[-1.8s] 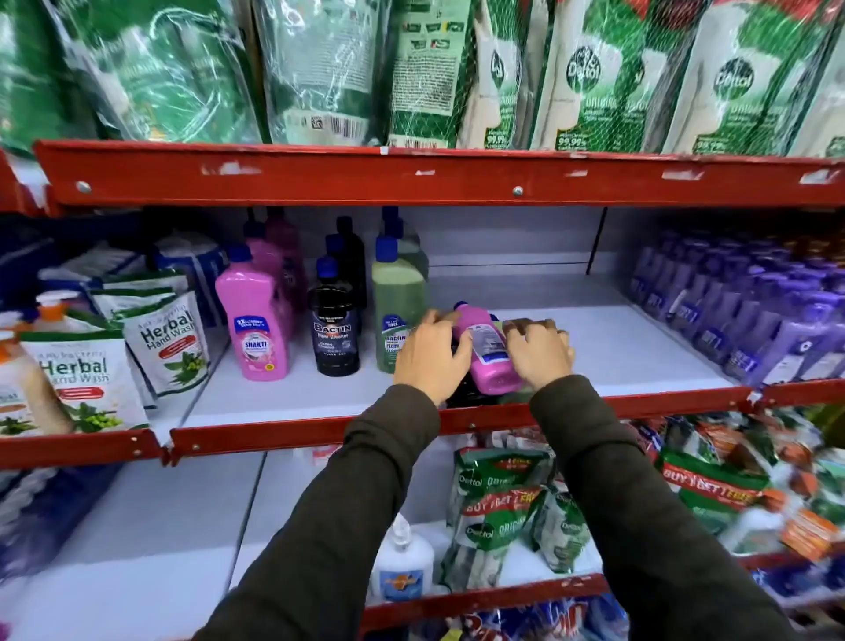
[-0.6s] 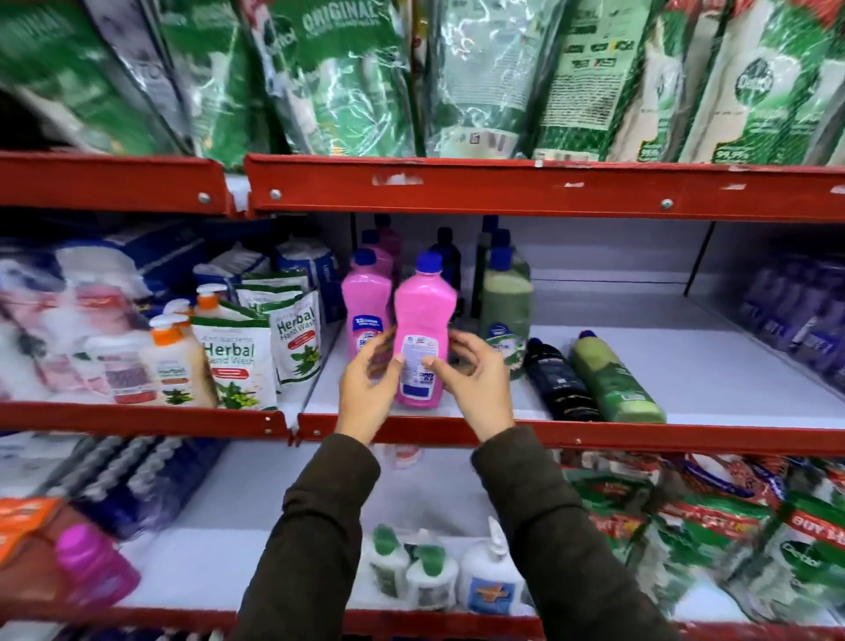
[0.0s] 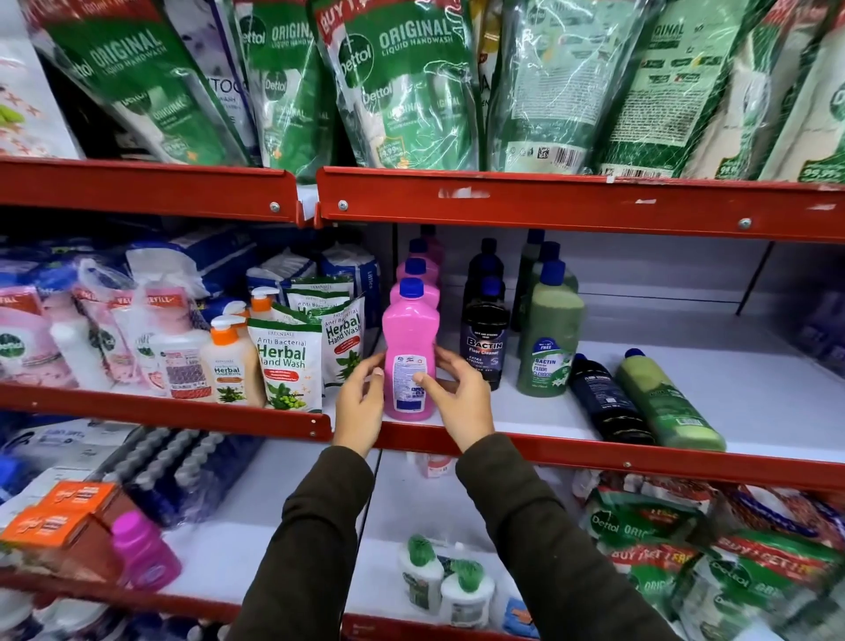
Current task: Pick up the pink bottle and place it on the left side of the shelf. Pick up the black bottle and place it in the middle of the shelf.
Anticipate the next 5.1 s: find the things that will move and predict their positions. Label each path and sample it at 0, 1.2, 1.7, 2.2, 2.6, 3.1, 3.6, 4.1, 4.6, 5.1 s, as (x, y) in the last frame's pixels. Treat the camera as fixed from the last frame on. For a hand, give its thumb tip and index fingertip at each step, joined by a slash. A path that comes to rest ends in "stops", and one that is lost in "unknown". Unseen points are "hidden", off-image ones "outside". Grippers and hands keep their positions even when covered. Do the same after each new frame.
black bottle with blue cap: (607, 400) (607, 400) (600, 399) (615, 387) (613, 373) (500, 367) (493, 367) stops
left hand: (380, 371)/(387, 354) (395, 379)/(375, 356) (580, 390)/(566, 398) (615, 390)/(587, 387) (601, 386)/(588, 353) (486, 385)/(471, 351) (465, 379)/(468, 358) (461, 370)/(466, 354) (492, 383)/(494, 362) (653, 394)/(630, 408)
right hand: (417, 376)/(433, 349) (473, 384)/(477, 355) (629, 404)/(626, 401) (639, 399)/(632, 389) (619, 399)/(625, 376) (507, 393)/(520, 362) (513, 389)/(515, 361) (503, 395)/(506, 362) (566, 380)/(566, 355) (675, 407)/(678, 407)

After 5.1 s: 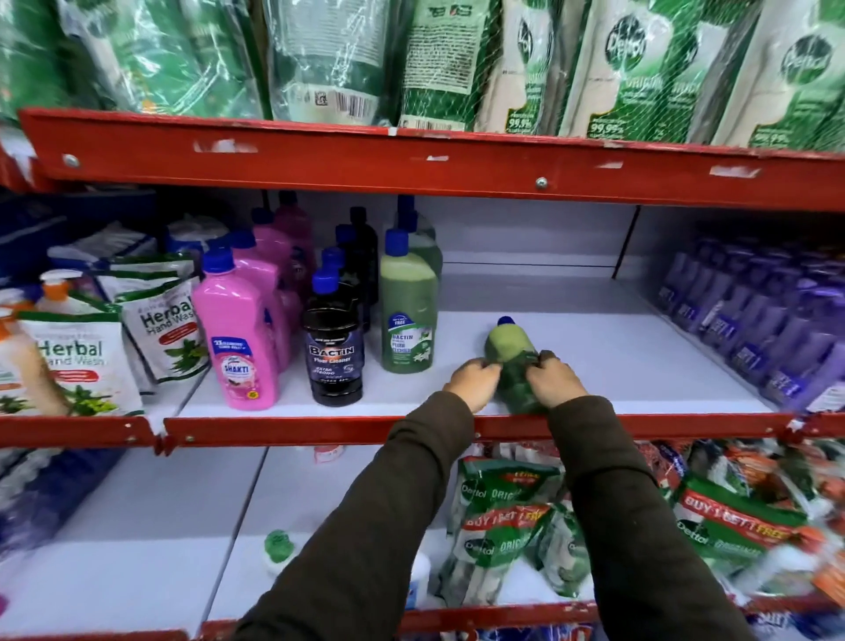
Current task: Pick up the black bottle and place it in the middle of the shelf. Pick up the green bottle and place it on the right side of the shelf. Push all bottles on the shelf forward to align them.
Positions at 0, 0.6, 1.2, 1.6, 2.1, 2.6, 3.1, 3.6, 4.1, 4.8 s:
black bottle with blue cap: (333, 342) (333, 342) (333, 342) (333, 342) (333, 342) (333, 342) (333, 342) (333, 342) (318, 359) (304, 360)
green bottle with blue cap: (515, 363) (467, 330) (422, 329) (418, 329) (416, 327) (414, 328) (421, 341) stops
left hand: (503, 363)/(493, 376) (429, 359)/(427, 335) (382, 358)/(382, 343) (408, 360)/(384, 324) (399, 357)/(384, 329) (388, 356)/(382, 331) (364, 363)/(388, 343) (292, 364)/(289, 335) (247, 361)/(286, 333) (147, 333)/(206, 318)
right hand: (529, 372)/(536, 372) (447, 364)/(480, 329) (397, 389)/(441, 325) (414, 386)/(430, 351) (438, 367)/(445, 341) (443, 358)/(441, 343) (469, 367)/(447, 350) (353, 391)/(362, 351) (343, 368)/(351, 335) (230, 355)/(247, 326)

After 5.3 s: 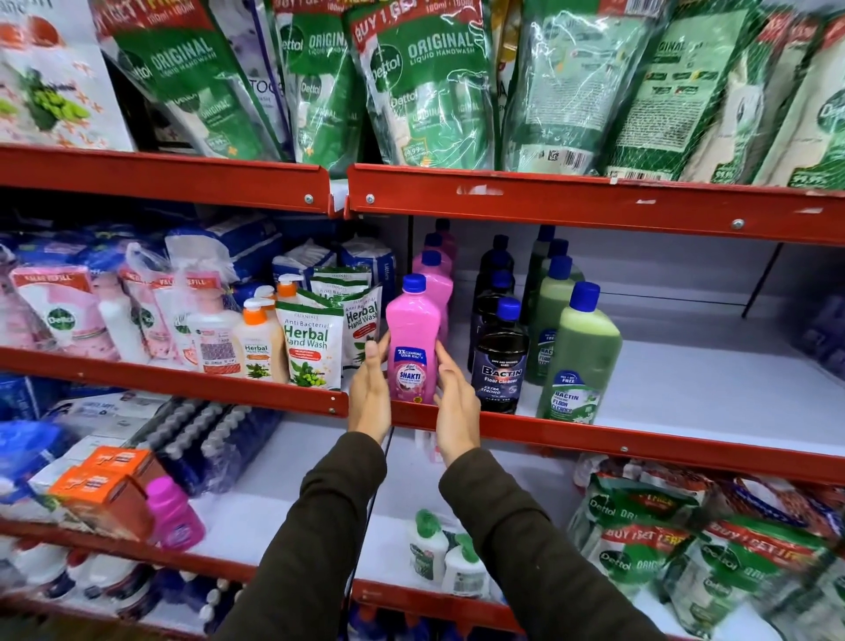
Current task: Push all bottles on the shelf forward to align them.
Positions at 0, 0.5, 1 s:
left hand: (372, 343)/(395, 331) (444, 389)/(446, 363) (492, 380)/(469, 352)
right hand: (443, 365)/(431, 344) (518, 392)/(529, 365) (514, 387)/(523, 361)

